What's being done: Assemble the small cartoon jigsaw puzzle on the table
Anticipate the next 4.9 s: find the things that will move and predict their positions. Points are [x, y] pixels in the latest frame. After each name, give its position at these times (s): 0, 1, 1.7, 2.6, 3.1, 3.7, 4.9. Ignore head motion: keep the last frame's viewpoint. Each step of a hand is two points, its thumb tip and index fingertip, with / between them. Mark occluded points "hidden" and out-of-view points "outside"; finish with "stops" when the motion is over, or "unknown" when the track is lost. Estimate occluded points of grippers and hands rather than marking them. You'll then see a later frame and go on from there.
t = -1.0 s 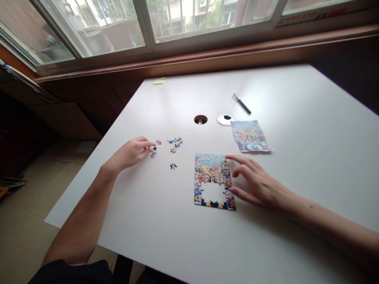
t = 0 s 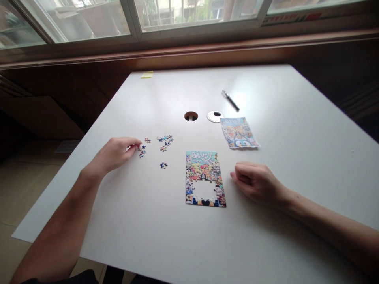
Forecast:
pink and orange jigsaw piece: [147, 140] [147, 142] [186, 173] [200, 178] [198, 181] stops
left hand: [138, 147]/[143, 146] [150, 144]/[148, 143] [184, 179]/[184, 171] [186, 184]/[190, 182] [184, 187]/[193, 185] [184, 193]/[198, 187] [187, 195]/[197, 186]
right hand: [235, 175]/[255, 184] [233, 177]/[251, 184] [223, 181]/[223, 181] [208, 178]/[206, 180] [205, 181]/[203, 183] [205, 182]/[204, 185] [220, 155]/[213, 157]

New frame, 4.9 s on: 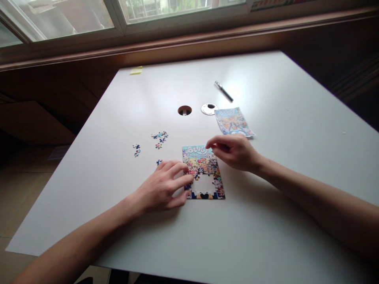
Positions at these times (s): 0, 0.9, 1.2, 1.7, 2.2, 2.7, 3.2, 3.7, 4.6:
orange multicolored jigsaw piece: [159, 145] [159, 145] [159, 145] [159, 145] [157, 146] [153, 151] [194, 172] [194, 173] [199, 174]
left hand: [185, 190]/[194, 181] [132, 145]/[138, 144] [128, 144]/[136, 144] [132, 144]/[137, 143] [152, 151]/[157, 148] [152, 152]/[153, 152] [194, 172]/[192, 171] [194, 173]/[191, 173] [192, 184]/[199, 184]
right hand: [216, 148]/[209, 150] [214, 145]/[225, 148] [213, 146]/[225, 148] [213, 146]/[224, 148] [212, 147]/[224, 148] [213, 147]/[222, 149] [201, 174]/[200, 172] [200, 176]/[198, 172] [207, 178]/[211, 178]

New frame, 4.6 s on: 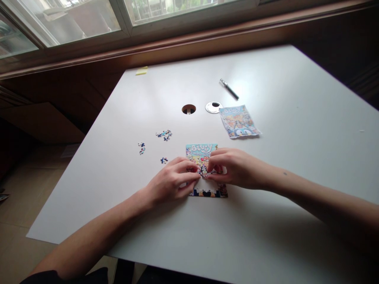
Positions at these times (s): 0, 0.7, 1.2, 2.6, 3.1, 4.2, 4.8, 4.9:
left hand: [195, 181]/[202, 181] [196, 182]/[203, 180] [195, 185]/[206, 178] [197, 191]/[204, 180] [200, 193]/[204, 177] [132, 146]/[130, 149] [121, 141]/[120, 143] [122, 141]/[120, 143]
right hand: [210, 176]/[215, 176] [208, 176]/[215, 177] [207, 175]/[216, 176] [222, 176]/[214, 183] [219, 147]/[216, 148] [223, 140]/[228, 138] stops

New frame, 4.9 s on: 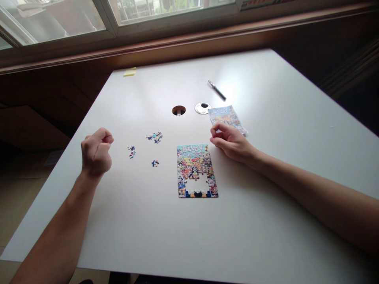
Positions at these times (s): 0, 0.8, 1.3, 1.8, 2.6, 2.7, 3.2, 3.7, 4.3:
light blue multicolored jigsaw piece: [159, 135] [159, 135] [159, 135] [159, 135] [159, 135] [159, 135] [159, 133] [204, 170] [205, 173]
left hand: [109, 146]/[107, 148] [109, 147]/[106, 150] [109, 146]/[105, 148] [119, 142]/[117, 143] [126, 143]/[125, 144] [135, 143]/[136, 143] [162, 135]/[160, 133] [200, 170]/[202, 167] [201, 174]/[204, 173]
right hand: [211, 140]/[216, 138] [211, 140]/[216, 138] [210, 140]/[216, 139] [211, 139]/[216, 139] [211, 140]/[216, 139] [210, 141]/[215, 139] [211, 141]/[216, 139] [221, 158]/[222, 156] [221, 171]/[217, 172]

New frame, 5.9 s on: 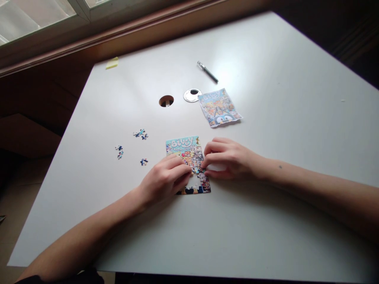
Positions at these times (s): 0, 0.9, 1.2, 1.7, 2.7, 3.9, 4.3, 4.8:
left hand: [190, 174]/[191, 176] [188, 180]/[198, 174] [180, 175]/[189, 171] [184, 177]/[192, 173] [182, 179]/[193, 175] [124, 152]/[128, 151] [141, 165]/[145, 162] [143, 168]/[147, 165]
right hand: [205, 171]/[205, 169] [207, 171]/[202, 169] [209, 171]/[201, 171] [209, 171]/[201, 172] [208, 173]/[197, 171] [209, 164]/[208, 166] stops

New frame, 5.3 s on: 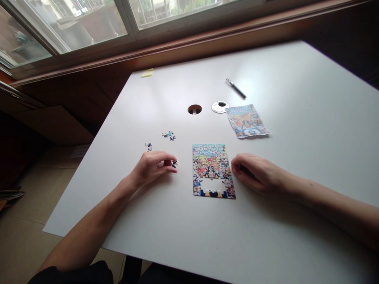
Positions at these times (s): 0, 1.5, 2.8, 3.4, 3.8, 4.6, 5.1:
dark blue jigsaw piece: [174, 164] [177, 169] [197, 175] [205, 177] [205, 178] hidden hidden
left hand: [176, 171]/[175, 163] [175, 171]/[181, 168] [192, 177]/[195, 175] [202, 182]/[205, 181] [202, 181]/[206, 181] [200, 194]/[205, 186] [197, 187]/[203, 180]
right hand: [237, 171]/[237, 174] [237, 171]/[237, 174] [232, 175]/[227, 173] [226, 192]/[209, 183] stops

